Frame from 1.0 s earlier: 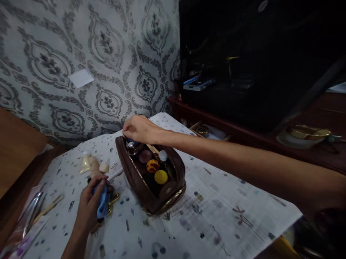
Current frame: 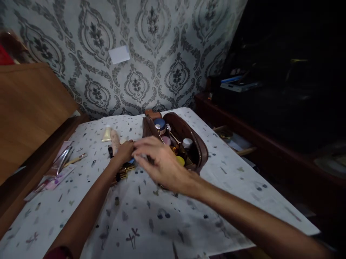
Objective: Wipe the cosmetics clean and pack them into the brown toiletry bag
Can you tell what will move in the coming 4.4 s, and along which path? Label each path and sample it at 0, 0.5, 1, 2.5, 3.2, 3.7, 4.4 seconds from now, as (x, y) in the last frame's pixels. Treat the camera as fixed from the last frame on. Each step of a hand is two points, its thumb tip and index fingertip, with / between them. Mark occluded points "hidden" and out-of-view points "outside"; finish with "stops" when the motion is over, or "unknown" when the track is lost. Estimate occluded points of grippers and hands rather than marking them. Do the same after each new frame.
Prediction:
blue cloth: (127, 161) (127, 159) (106, 201) (108, 202) (111, 199) (115, 195) (107, 198)
slim white cosmetic tube: (134, 145) (132, 144) (120, 185) (118, 191) (126, 184) (129, 195) (124, 188)
right hand: (137, 154)/(133, 159) (129, 182)/(125, 168) (121, 187)/(121, 184) (117, 191)/(121, 188) (118, 187)/(121, 187) (120, 199)/(121, 200) (118, 193)/(121, 186)

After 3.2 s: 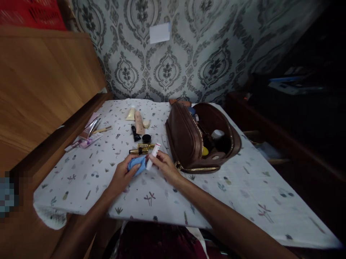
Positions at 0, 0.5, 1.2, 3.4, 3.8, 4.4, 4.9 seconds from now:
blue cloth: (137, 165) (142, 163) (136, 163) hidden hidden (189, 149) (184, 148)
slim white cosmetic tube: (153, 156) (153, 166) (151, 158) (166, 154) (195, 154) (250, 108) (197, 97)
left hand: (139, 163)/(140, 159) (147, 161)/(147, 158) (138, 154)/(139, 162) unknown
right hand: (148, 156)/(147, 158) (145, 167)/(145, 169) (148, 160)/(148, 157) (167, 157)/(162, 150) (197, 160)/(187, 150) (260, 107)/(253, 103) (202, 91)/(198, 89)

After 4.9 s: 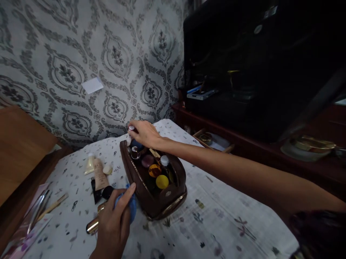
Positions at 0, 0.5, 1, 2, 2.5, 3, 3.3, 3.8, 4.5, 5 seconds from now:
blue cloth: (129, 204) (131, 206) (131, 204) (126, 208) (96, 223) (76, 217) hidden hidden hidden (53, 245)
makeup brush with cream handle: (55, 204) (55, 204) (55, 204) (55, 204) (55, 204) (55, 204) (55, 204) (55, 204) (71, 212) (84, 218)
left hand: (125, 203)/(134, 185) (126, 203)/(135, 185) (127, 202)/(136, 185) (123, 207)/(124, 185) (92, 220)/(99, 207) (71, 211)/(80, 201) (84, 209)/(98, 194) (67, 206)/(73, 193) (72, 207)/(80, 197) (49, 238)/(64, 219)
right hand: (130, 130)/(128, 129) (128, 133)/(126, 130) (131, 142)/(127, 141) (140, 146)/(144, 154) (104, 255)/outside (113, 216)/(107, 202) (116, 213)/(108, 202) (114, 212)/(107, 205) stops

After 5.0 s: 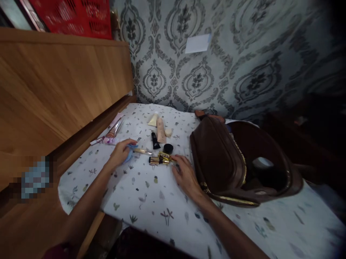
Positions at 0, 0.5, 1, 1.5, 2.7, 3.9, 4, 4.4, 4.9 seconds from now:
blue cloth: (129, 153) (133, 155) (161, 166) (159, 170) hidden hidden hidden hidden (112, 134)
makeup brush with cream handle: (143, 152) (141, 153) (167, 167) (163, 166) (164, 171) (165, 169) (165, 170) (161, 169) (161, 170)
metallic rose-gold tube: (114, 129) (114, 129) (114, 129) (114, 129) (114, 129) (114, 129) (114, 129) (114, 129) (118, 124)
left hand: (129, 147)/(137, 143) (138, 154)/(138, 152) (169, 169)/(168, 163) (162, 168)/(169, 165) (168, 173)/(170, 168) (163, 171)/(158, 168) (163, 171)/(158, 168) (151, 155)/(150, 152) (121, 125)/(114, 123)
right hand: (173, 166)/(169, 157) (168, 171)/(162, 160) (178, 176)/(176, 169) (178, 173)/(179, 173) (179, 178)/(176, 174) (174, 173)/(171, 170) (174, 173)/(172, 173) stops

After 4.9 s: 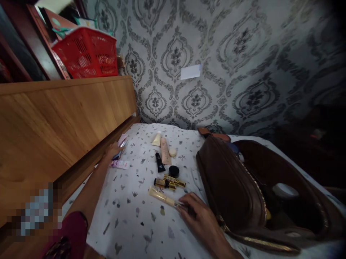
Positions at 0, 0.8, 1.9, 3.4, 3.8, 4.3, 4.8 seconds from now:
blue cloth: (116, 156) (126, 159) (114, 182) hidden hidden (110, 185) (108, 186)
makeup brush with cream handle: (167, 199) (167, 200) (169, 206) (167, 212) stops
pale pink squeeze tube: (122, 140) (145, 154) (133, 174) (132, 174) (135, 175) (134, 178) (134, 178)
metallic rose-gold tube: (122, 145) (137, 156) (127, 168) (127, 165) (131, 167) (129, 170) (126, 173)
left hand: (125, 146)/(118, 145) (141, 152)/(139, 153) (132, 163)/(126, 161) (136, 172)/(125, 166) (134, 182)/(131, 164) (127, 170)/(130, 166) (125, 172)/(128, 169)

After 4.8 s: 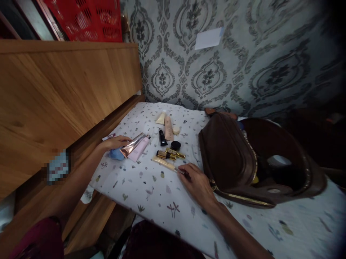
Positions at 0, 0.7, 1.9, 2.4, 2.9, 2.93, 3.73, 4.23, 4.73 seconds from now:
blue cloth: (116, 154) (118, 155) (124, 156) stops
pale pink squeeze tube: (139, 149) (139, 148) (149, 139) (150, 142) (149, 142) (149, 142) (150, 142) stops
metallic rose-gold tube: (132, 145) (133, 143) (137, 137) (138, 139) stops
left hand: (131, 143)/(134, 142) (134, 145)/(137, 138) (138, 144)/(139, 139) (138, 146)/(139, 143) stops
right hand: (180, 171)/(178, 171) (148, 160)/(142, 157) (144, 145)/(146, 139) (144, 147)/(145, 142) stops

